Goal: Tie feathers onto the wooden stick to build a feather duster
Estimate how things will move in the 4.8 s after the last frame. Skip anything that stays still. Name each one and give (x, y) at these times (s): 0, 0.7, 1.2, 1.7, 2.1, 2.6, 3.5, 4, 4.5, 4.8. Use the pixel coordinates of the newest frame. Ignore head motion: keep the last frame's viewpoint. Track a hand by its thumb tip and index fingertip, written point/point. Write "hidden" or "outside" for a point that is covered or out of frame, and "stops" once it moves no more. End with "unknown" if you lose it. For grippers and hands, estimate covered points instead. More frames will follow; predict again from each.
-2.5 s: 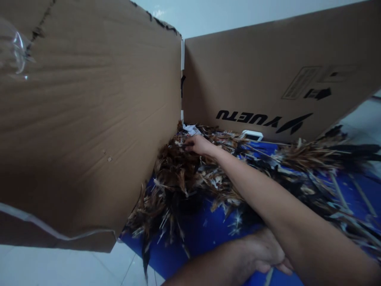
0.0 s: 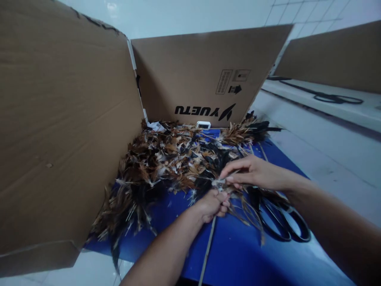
wooden stick with feather bundle: (218, 188) (223, 192) (224, 193) (225, 193) (223, 192) (225, 190) (226, 191) (225, 193) stops
pale binding string: hidden hidden hidden hidden hidden (263, 174) (218, 176) (218, 178) stops
left hand: (232, 191)/(227, 198) (235, 194)/(229, 201) (236, 195)/(229, 202) (237, 197)/(229, 202) (233, 194)/(228, 200) (237, 193)/(231, 201) (238, 196)/(233, 200) (237, 195)/(230, 201) (240, 198)/(236, 206) (241, 199)/(238, 208)
right hand: (227, 179)/(220, 179) (231, 185)/(231, 189) (232, 186)/(230, 191) (233, 187)/(227, 190) (227, 182)/(223, 183) (227, 195)/(231, 208) (222, 179)/(216, 187) (222, 181)/(215, 188) (221, 182)/(213, 190) (222, 183)/(213, 191)

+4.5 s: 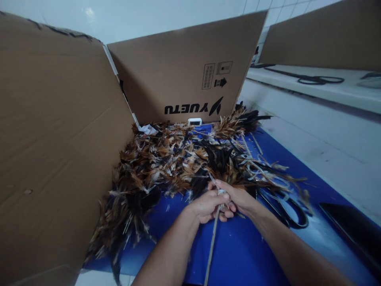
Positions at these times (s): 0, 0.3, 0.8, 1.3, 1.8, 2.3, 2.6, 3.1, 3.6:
wooden stick with feather bundle: (221, 193) (222, 192) (226, 194) (232, 201) (227, 199) (225, 199) (224, 195) (222, 196) (225, 197)
pale binding string: (213, 180) (213, 179) (221, 181) (208, 138) hidden hidden hidden (209, 175) (209, 175)
grey-brown feather: hidden hidden hidden hidden hidden (172, 188) (181, 173) (225, 190) (227, 189)
left hand: (233, 196)/(232, 204) (235, 197)/(234, 206) (240, 202)/(229, 203) (243, 209)/(231, 208) (233, 209)/(229, 207) (231, 205)/(228, 206) (231, 203)/(227, 206) (235, 204)/(226, 204) (235, 213)/(225, 204)
right hand: (216, 181)/(209, 189) (216, 181)/(209, 190) (221, 175)/(217, 178) (215, 143)/(215, 140) (175, 186)/(172, 189) (174, 187)/(177, 186) (188, 173)/(182, 167) (229, 194)/(227, 199) (232, 191)/(231, 197)

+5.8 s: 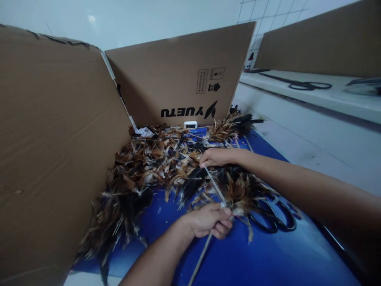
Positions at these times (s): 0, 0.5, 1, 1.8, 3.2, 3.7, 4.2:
wooden stick with feather bundle: (227, 207) (238, 221) (194, 178) (204, 175) (205, 183) stops
pale binding string: (213, 182) (218, 165) (222, 152) (244, 175) (243, 178) stops
left hand: (236, 214)/(223, 218) (241, 228)/(238, 234) (192, 185)/(193, 191) (207, 179)/(205, 185) (208, 188)/(206, 190) (209, 188)/(209, 189) (209, 187)/(207, 184)

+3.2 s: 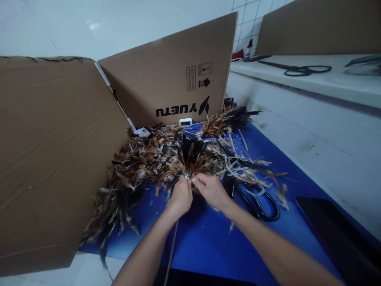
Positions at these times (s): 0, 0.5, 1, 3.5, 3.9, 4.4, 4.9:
long black feather: hidden hidden hidden hidden (157, 156) (144, 160) (157, 150)
right hand: (194, 179)/(196, 189) (194, 177)/(196, 185) (193, 176)/(200, 186) (156, 164)/(156, 163) (156, 163)/(155, 162) (152, 155)/(160, 157) (160, 146)/(165, 146)

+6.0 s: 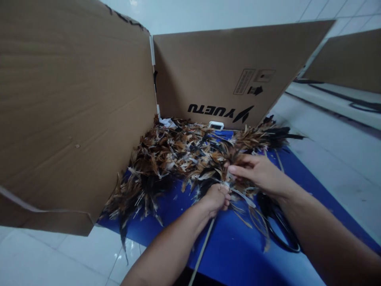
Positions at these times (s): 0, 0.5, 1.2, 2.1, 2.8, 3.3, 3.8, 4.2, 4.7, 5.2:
wooden stick with feather bundle: (225, 187) (229, 186) (230, 188) (229, 187) (225, 189) (227, 187) (228, 189) (231, 188) stops
long black feather: (226, 155) (233, 159) (235, 160) hidden hidden hidden hidden hidden hidden hidden
brown feather with dark tip: hidden hidden hidden hidden (157, 171) (232, 152) (238, 162) (245, 164) (245, 164) hidden
left hand: (228, 185)/(230, 192) (233, 183)/(231, 194) (234, 187)/(239, 198) (235, 187)/(234, 197) (230, 190)/(225, 195) (231, 187)/(232, 193) (236, 189)/(242, 197) (241, 191)/(241, 199) (240, 183)/(241, 199) (239, 184)/(231, 192)
right hand: (227, 168)/(229, 170) (233, 187)/(238, 191) (231, 188)/(238, 192) (235, 178)/(239, 177) (156, 171)/(160, 175) (222, 167)/(224, 172) (228, 185)/(236, 191) (228, 186)/(238, 189) (229, 184)/(238, 189) (240, 194)/(241, 195)

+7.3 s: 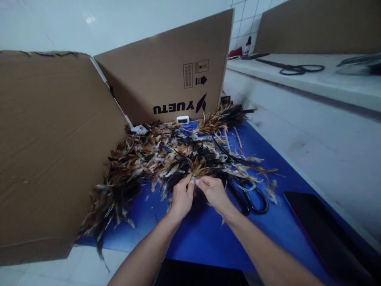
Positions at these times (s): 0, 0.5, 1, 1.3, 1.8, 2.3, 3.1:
left hand: (193, 180)/(197, 179) (197, 185)/(197, 173) (198, 180)/(200, 185) (195, 180)/(197, 189) (192, 180)/(196, 186) (193, 187)/(191, 177) (194, 179)/(196, 186)

